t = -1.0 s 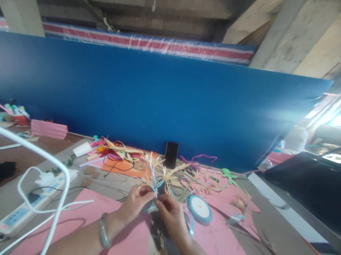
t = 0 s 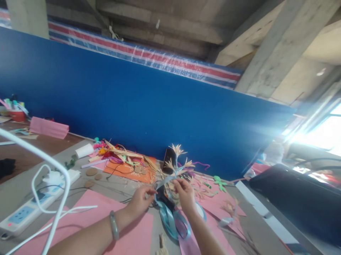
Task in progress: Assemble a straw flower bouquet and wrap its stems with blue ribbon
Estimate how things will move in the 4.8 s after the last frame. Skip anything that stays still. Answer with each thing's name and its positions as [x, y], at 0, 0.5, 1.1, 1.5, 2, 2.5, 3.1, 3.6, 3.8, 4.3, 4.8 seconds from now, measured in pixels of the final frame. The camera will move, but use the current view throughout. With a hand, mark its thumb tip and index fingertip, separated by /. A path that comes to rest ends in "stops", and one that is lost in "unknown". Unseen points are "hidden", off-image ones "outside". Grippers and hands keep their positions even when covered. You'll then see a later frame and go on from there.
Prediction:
straw flower bouquet with blue stems: [175, 170] [176, 167] [165, 170] [158, 175] [156, 175] [157, 177] [163, 183] [166, 185] [165, 185] [165, 184] [167, 185]
light blue ribbon strand: [168, 218] [168, 217] [164, 212] [166, 218] [167, 219] [166, 218] [170, 218] [171, 218] stops
left hand: [154, 196]/[156, 193] [156, 195]/[158, 194] [153, 186]/[153, 180] [157, 188]/[157, 190] [157, 192]/[157, 193] [160, 193]/[158, 196] [167, 202]/[163, 210] [168, 207]/[166, 213] [168, 207]/[165, 214] [168, 206]/[166, 213] [171, 210]/[163, 218]
right hand: [174, 179]/[174, 182] [174, 176]/[175, 179] [163, 184]/[163, 189] [157, 191]/[156, 197] [162, 194]/[161, 190] [160, 194]/[161, 192] [167, 190]/[166, 194] [170, 190]/[171, 194] [168, 191]/[170, 197] [171, 191]/[170, 193] [170, 192]/[169, 191]

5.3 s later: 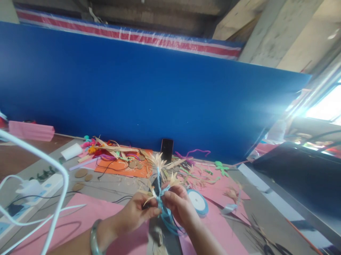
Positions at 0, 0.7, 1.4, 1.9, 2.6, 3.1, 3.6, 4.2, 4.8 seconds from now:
straw flower bouquet with blue stems: [159, 180] [160, 181] [158, 180] [158, 177] [157, 174] [153, 177] stops
light blue ribbon strand: [167, 218] [167, 219] [166, 218] [167, 219] [164, 218] [146, 204] stops
left hand: [163, 210]/[160, 216] [164, 211]/[160, 218] [161, 201]/[159, 205] [157, 199]/[156, 208] [149, 191]/[148, 187] [150, 185]/[147, 194] [152, 190]/[151, 187] [151, 187]/[147, 196] [151, 187]/[149, 195]
right hand: [165, 191]/[163, 189] [162, 191]/[164, 197] [164, 190]/[164, 186] [157, 193]/[158, 197] [155, 189]/[158, 195] [151, 194]/[152, 199] stops

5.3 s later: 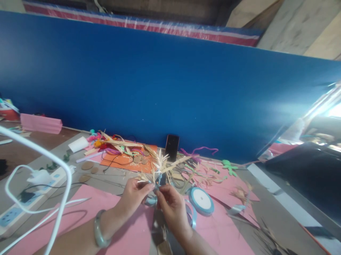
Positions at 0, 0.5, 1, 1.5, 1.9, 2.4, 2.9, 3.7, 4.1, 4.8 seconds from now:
left hand: [154, 183]/[148, 192] [155, 183]/[149, 192] [157, 187]/[152, 194] [157, 187]/[156, 190] [156, 186]/[156, 190] [154, 187]/[156, 193] [154, 188]/[154, 190] [156, 187]/[156, 193] [156, 187]/[156, 191] [153, 184]/[154, 188]

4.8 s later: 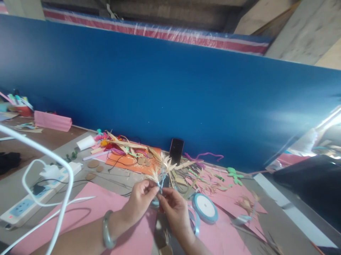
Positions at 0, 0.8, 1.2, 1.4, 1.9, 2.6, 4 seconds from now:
straw flower bouquet with blue stems: [163, 176] [167, 174] [166, 174] [166, 174] [164, 176] [169, 175] [159, 169]
light blue ribbon strand: [156, 203] [170, 215] stops
left hand: [158, 187]/[158, 190] [162, 190]/[163, 193] [163, 189]/[162, 186] [163, 190]/[163, 187] [160, 189]/[157, 190] [165, 195]/[162, 190] [159, 187]/[157, 189]
right hand: [159, 195]/[160, 193] [167, 187]/[166, 190] [166, 188]/[166, 191] [165, 188]/[165, 192] [164, 189]/[162, 192] [168, 186]/[168, 187] [168, 187]/[167, 183]

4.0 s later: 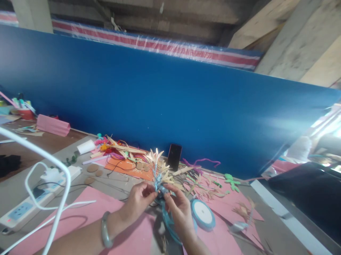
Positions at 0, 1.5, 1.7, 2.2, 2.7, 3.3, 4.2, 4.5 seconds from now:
straw flower bouquet with blue stems: [158, 174] [166, 184] [166, 184] [165, 184] [166, 183] [163, 184] [160, 186] [160, 186]
left hand: [157, 192]/[155, 193] [166, 210]/[160, 211] unknown
right hand: [166, 192]/[165, 188] [167, 193]/[170, 202] [167, 193]/[170, 200] [168, 192]/[170, 203] [167, 191]/[167, 196] [163, 194]/[164, 202] [163, 193]/[166, 205] [164, 193]/[162, 196]

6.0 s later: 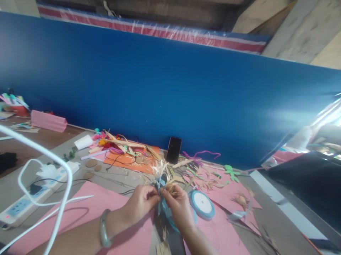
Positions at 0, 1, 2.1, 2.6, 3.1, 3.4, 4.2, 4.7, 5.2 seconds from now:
light blue ribbon strand: [166, 211] [164, 210] [159, 204] [159, 204] [159, 204] [164, 209] [167, 212] stops
left hand: [160, 197]/[156, 203] [160, 190]/[155, 197] [162, 189]/[155, 196] [162, 191]/[157, 198] [161, 189]/[156, 196] [162, 190]/[157, 194] stops
right hand: [162, 187]/[168, 197] [163, 189]/[166, 189] [163, 188]/[163, 190] [163, 189]/[165, 193] stops

